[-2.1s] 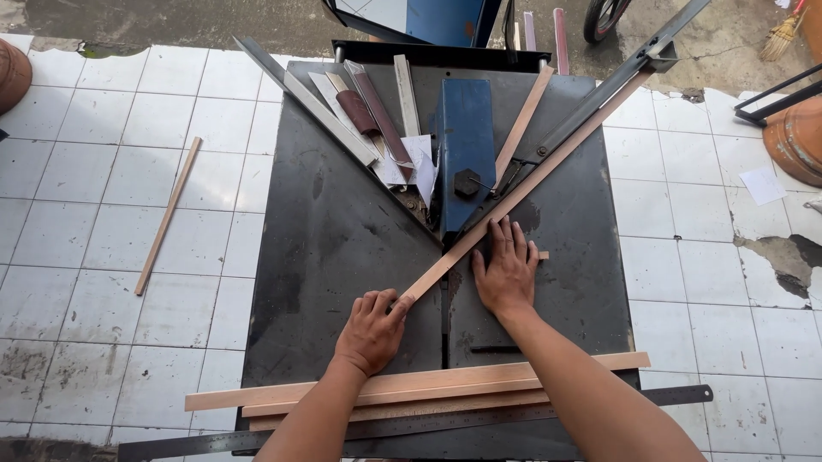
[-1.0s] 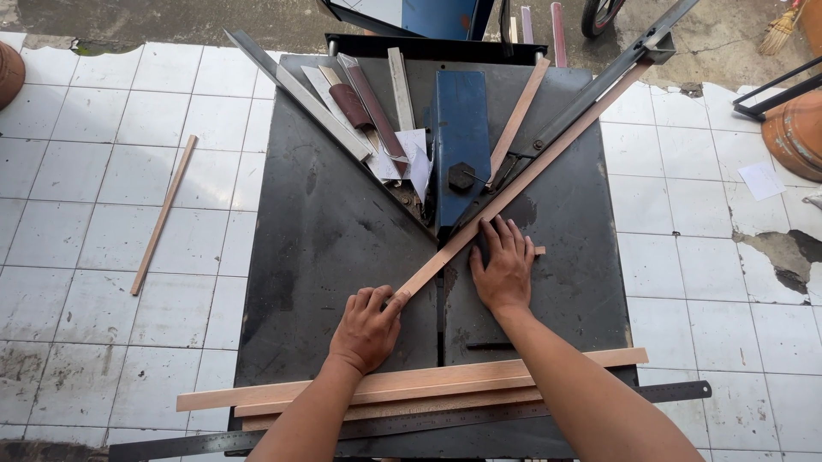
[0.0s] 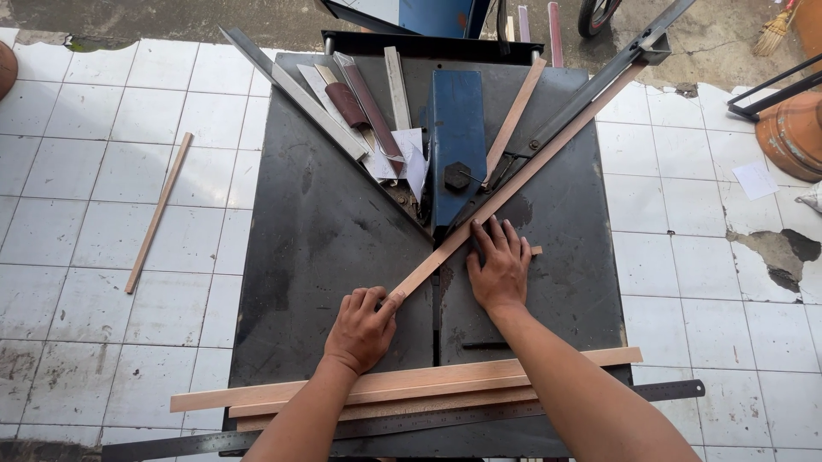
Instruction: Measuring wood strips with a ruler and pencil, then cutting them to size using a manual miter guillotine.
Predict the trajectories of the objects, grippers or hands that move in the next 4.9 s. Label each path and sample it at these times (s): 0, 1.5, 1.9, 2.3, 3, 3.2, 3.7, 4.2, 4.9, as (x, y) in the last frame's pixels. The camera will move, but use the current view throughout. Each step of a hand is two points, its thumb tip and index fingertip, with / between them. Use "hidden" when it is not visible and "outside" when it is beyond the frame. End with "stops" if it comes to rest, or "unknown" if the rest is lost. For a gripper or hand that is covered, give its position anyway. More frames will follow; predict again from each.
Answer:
long mitered wood strip: (511, 186) (512, 184) (512, 185) (512, 186) (509, 188) (508, 192) (511, 192) (530, 172) (533, 168)
left hand: (391, 313)/(396, 304) (392, 314)/(393, 309) (391, 313)/(392, 311) (390, 314)/(392, 310) (389, 316)/(388, 313) (389, 318)/(389, 315) (388, 317)/(388, 315) (388, 311)/(388, 308) (375, 311)/(378, 299)

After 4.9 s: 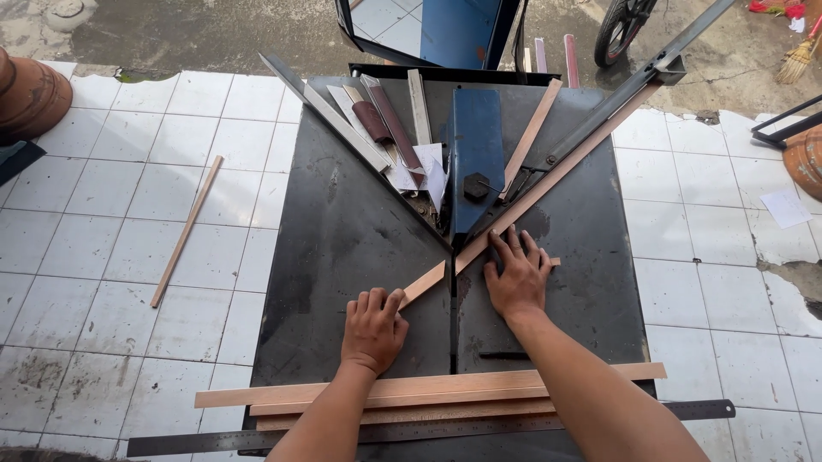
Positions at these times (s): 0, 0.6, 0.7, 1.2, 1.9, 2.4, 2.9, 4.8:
short mitered wood offcut: (419, 286) (350, 245) stops
left hand: (396, 315)/(400, 303) (393, 298)/(384, 270) stops

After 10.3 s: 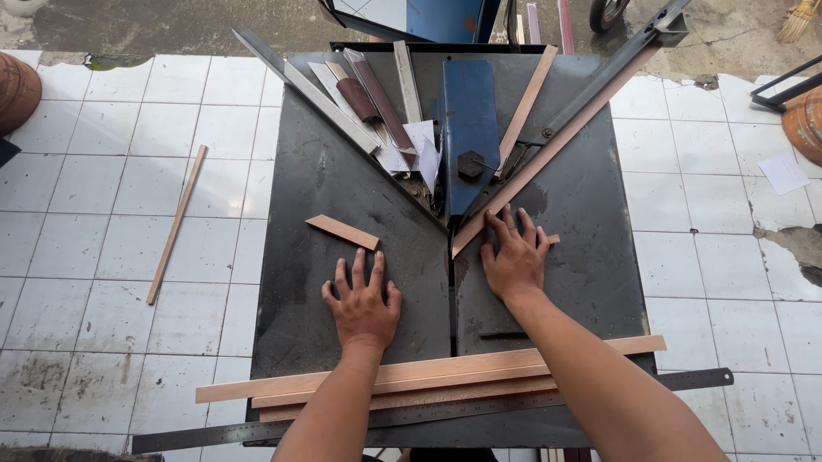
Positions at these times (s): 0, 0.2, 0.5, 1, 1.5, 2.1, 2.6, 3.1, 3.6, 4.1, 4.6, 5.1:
long mitered wood strip: (555, 149) (553, 149) (554, 148) (554, 148) (553, 150) (552, 145) (551, 128) (551, 127) (554, 136) stops
left hand: (387, 287)/(381, 257) (388, 288)/(381, 256) (387, 289)/(381, 257) (387, 289)/(381, 258) (387, 287)/(381, 256) (387, 286)/(380, 255) (387, 264)/(381, 234) (387, 263)/(381, 233) (388, 274)/(382, 243) stops
right hand: (490, 243)/(488, 219) (490, 243)/(488, 219) (491, 242)/(488, 220) (491, 243)/(489, 221) (490, 242)/(489, 220) (490, 240)/(487, 218) (489, 219)/(486, 199) (489, 219)/(487, 198) (491, 228)/(489, 207) stops

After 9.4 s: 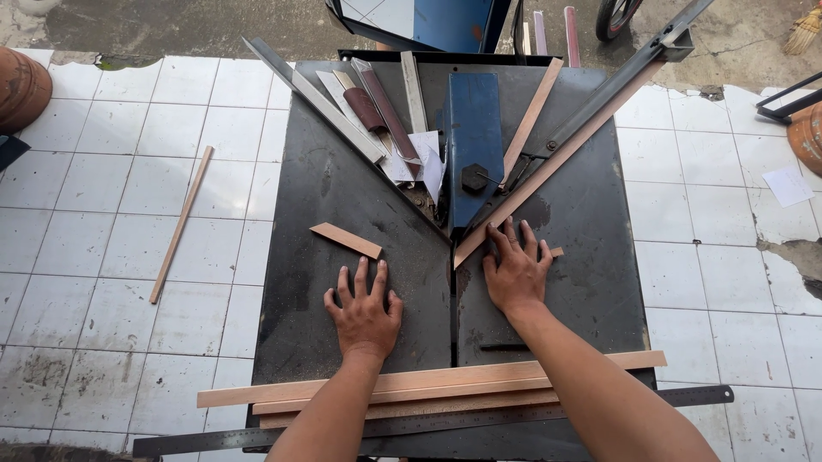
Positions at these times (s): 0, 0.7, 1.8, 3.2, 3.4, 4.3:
long mitered wood strip: (557, 162) (550, 150) (555, 195) (407, 424) (264, 424) (408, 421)
left hand: (388, 296)/(384, 265) (387, 283)/(381, 253) (417, 321)/(405, 311) (261, 343)/(302, 343) (118, 351)/(151, 351) (393, 434)/(388, 422)
right hand: (492, 253)/(489, 231) (489, 241)/(485, 219) (482, 280)/(487, 261) (375, 377)/(391, 363) (446, 402)/(470, 390) (546, 395)/(542, 371)

